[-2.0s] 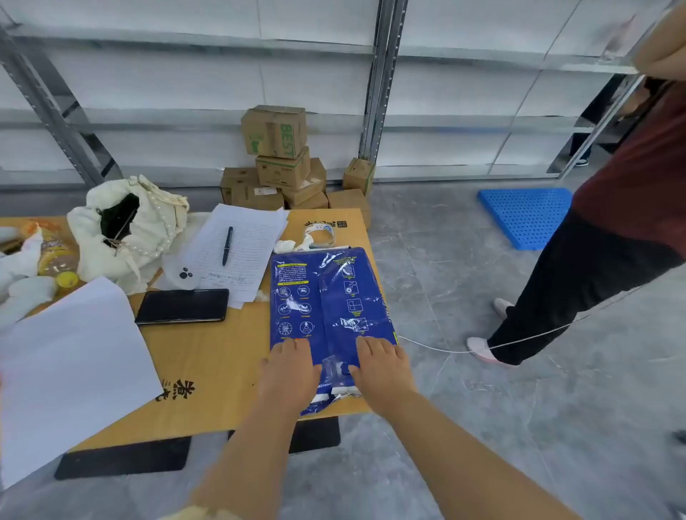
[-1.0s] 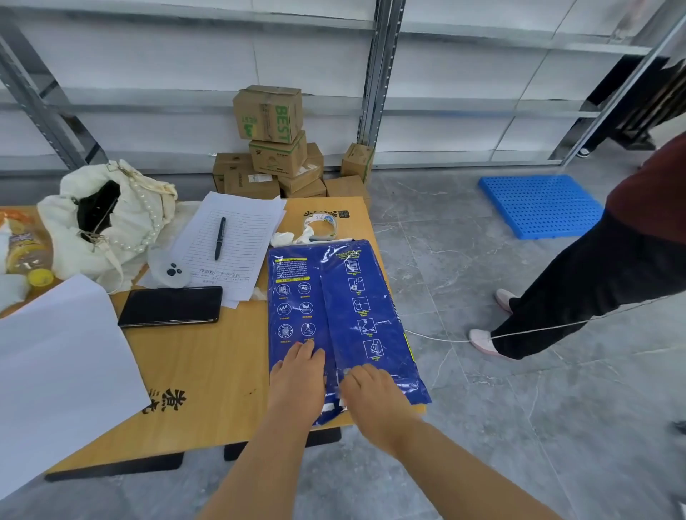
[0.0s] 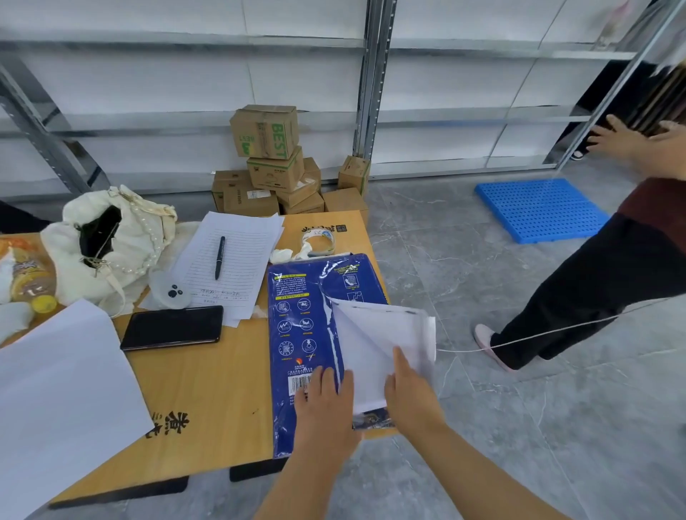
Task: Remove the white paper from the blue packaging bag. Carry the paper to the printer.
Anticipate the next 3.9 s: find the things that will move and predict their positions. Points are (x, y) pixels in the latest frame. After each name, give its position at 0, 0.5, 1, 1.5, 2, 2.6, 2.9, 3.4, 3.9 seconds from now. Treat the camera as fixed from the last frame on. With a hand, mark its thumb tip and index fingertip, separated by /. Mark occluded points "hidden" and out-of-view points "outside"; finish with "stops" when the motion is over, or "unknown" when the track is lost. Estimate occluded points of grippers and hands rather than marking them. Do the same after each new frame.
blue paper packaging bag: (336, 343) (334, 335) (334, 333) (333, 331) (333, 330) (340, 327) stops
stack of white paper: (362, 370) (362, 370) (362, 370) (341, 358) (339, 356) (343, 367) (350, 383) (364, 397) outside
left hand: (358, 416)/(346, 365) (272, 369)/(260, 340) (268, 461)/(291, 384) (272, 488)/(293, 414) (278, 483)/(296, 411) (284, 383)/(278, 409) (292, 409)/(281, 426) (300, 430)/(293, 421) (310, 496)/(307, 470)
right hand: (392, 372)/(399, 338) (407, 369)/(400, 374) (415, 373)/(409, 382) (405, 370)/(407, 371) (407, 373)/(407, 367) (405, 408)/(403, 392) (418, 431)/(397, 406) (416, 408)/(406, 399) (450, 440)/(439, 429)

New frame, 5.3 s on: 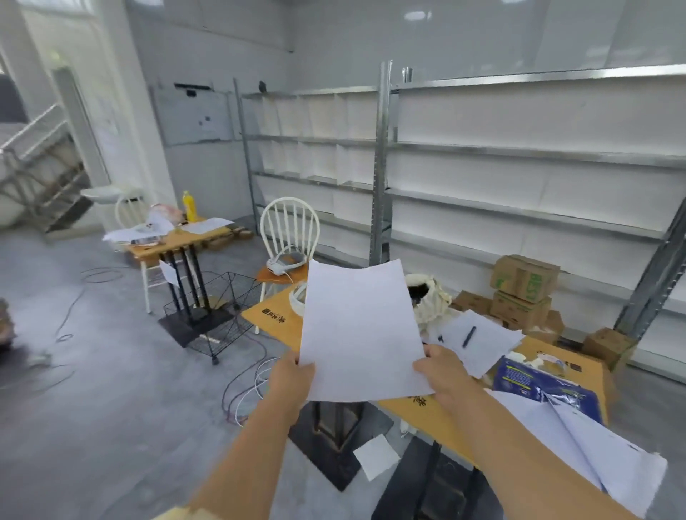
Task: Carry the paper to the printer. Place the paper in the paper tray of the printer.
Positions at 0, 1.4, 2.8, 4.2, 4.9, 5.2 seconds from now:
stack of white paper: (360, 332) outside outside outside outside outside
left hand: (307, 366)/(313, 362) outside outside outside outside outside
right hand: (418, 367)/(408, 357) (60, 311)/(51, 309) outside outside outside outside

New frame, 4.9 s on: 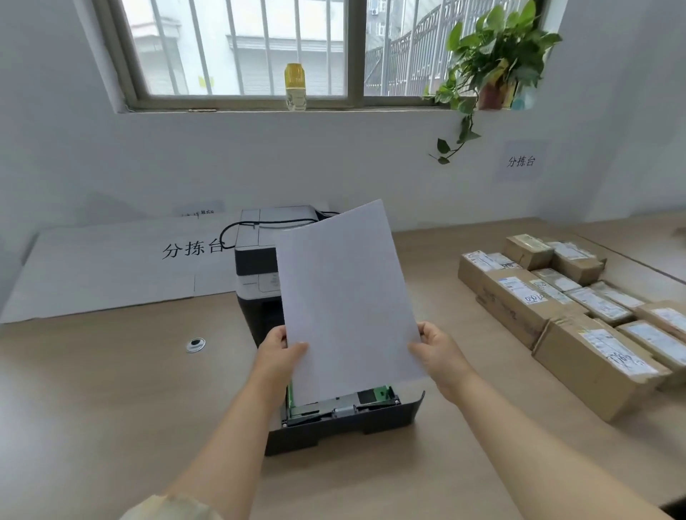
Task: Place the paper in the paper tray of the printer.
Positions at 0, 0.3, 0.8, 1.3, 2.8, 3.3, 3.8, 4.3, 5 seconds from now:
stack of white paper: (346, 306) (345, 334) (350, 397) (352, 404) (351, 389) (340, 376) (335, 369) stops
left hand: (306, 343)/(303, 331) (315, 378)/(314, 369) (314, 443)/(317, 425) (314, 449)/(312, 432) (314, 426)/(319, 430) (298, 408)/(306, 407) (296, 392)/(295, 392) (295, 392)/(299, 392) (299, 437)/(300, 416)
right hand: (408, 348)/(401, 338) (408, 380)/(401, 367) (396, 416)/(393, 418) (398, 432)/(390, 424) (406, 404)/(391, 402) (390, 393)/(378, 388) (379, 375)/(368, 371) (374, 376)/(361, 373) (380, 388)/(373, 380)

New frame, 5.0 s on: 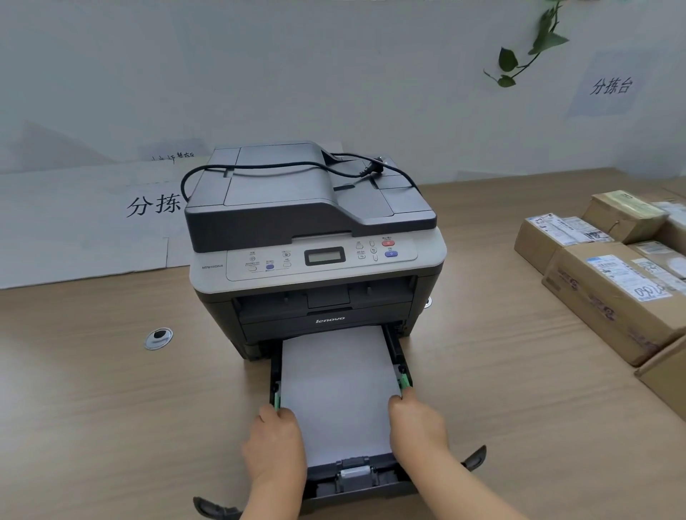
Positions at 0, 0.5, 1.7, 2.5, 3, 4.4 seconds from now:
stack of white paper: (339, 393) (339, 393) (339, 393) (339, 393) (339, 368) hidden
black printer paper tray: (342, 420) (342, 420) (342, 420) (346, 413) (341, 383) (333, 347)
left hand: (286, 502)/(288, 468) (267, 434)/(265, 404) (285, 436)/(277, 405) (339, 516)/outside (307, 458)/(302, 475) (290, 353)/(304, 328)
right hand: (412, 427)/(401, 409) (420, 410)/(424, 375) (414, 414)/(415, 381) (392, 477)/(408, 503) (384, 444)/(392, 455) (374, 337)/(362, 327)

